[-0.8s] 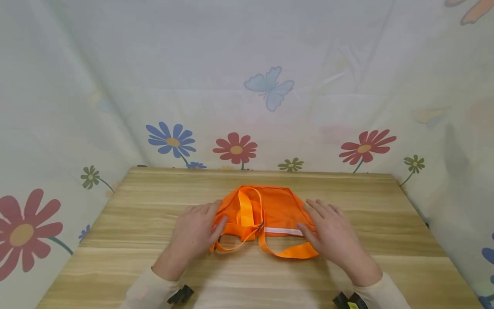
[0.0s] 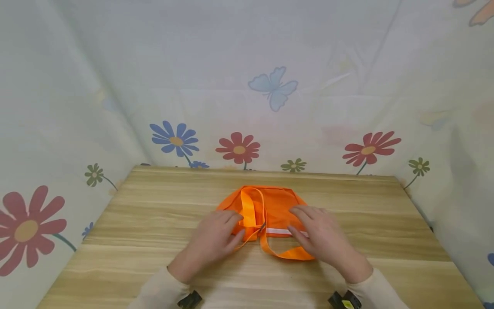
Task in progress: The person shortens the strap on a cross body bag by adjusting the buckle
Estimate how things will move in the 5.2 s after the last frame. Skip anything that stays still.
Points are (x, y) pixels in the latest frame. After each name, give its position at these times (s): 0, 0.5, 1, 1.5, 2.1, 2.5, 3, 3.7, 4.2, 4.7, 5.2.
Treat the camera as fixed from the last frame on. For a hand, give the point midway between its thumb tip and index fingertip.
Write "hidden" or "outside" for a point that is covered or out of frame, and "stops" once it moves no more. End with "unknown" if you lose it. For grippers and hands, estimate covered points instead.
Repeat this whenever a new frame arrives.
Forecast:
left hand: (239, 225) (250, 230) (251, 230) (250, 227) (253, 226) (253, 225) (257, 228) (253, 221) (253, 218) (256, 221) (248, 216)
right hand: (283, 219) (273, 223) (267, 227) (263, 227) (260, 223) (261, 224) (261, 225) (266, 223) (265, 224) (259, 226) (266, 225)

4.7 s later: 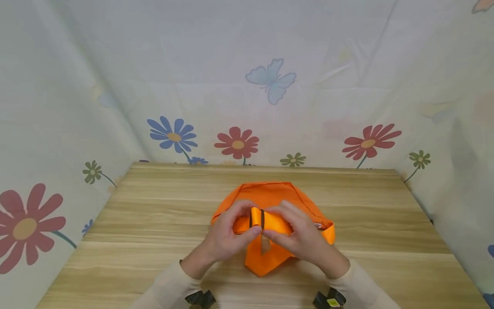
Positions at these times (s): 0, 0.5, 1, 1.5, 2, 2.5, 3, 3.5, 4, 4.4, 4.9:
left hand: (255, 216) (247, 212) (248, 215) (253, 220) (249, 220) (249, 219) (254, 222) (255, 225) (254, 232) (249, 229) (237, 227)

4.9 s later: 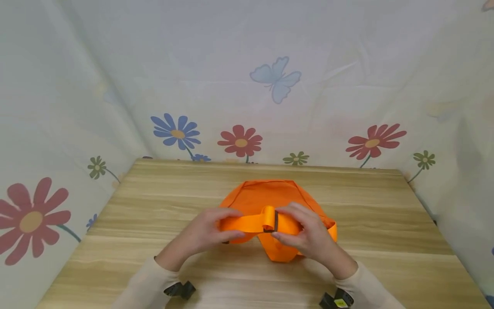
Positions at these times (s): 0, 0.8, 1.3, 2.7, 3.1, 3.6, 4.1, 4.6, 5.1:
left hand: (239, 225) (219, 226) (229, 231) (259, 223) (259, 228) (259, 224) (262, 224) (256, 222) (255, 224)
right hand: (267, 222) (268, 222) (267, 224) (272, 228) (273, 231) (271, 228) (264, 230) (270, 231) (266, 229)

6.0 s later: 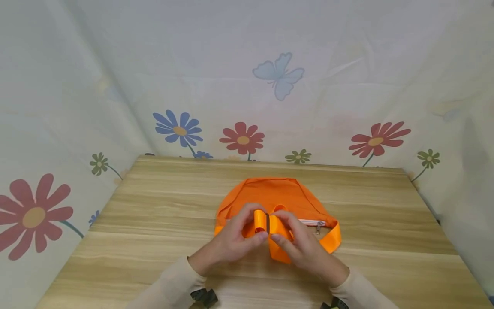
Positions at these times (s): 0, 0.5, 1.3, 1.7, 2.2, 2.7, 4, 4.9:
left hand: (262, 221) (256, 219) (259, 225) (255, 225) (250, 222) (254, 224) (259, 231) (244, 229)

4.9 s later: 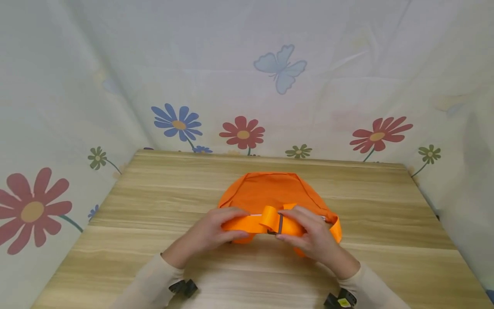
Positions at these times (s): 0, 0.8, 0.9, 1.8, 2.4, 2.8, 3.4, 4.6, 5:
left hand: (244, 225) (224, 223) (221, 222) (244, 225) (265, 228) (259, 223) (256, 222) stops

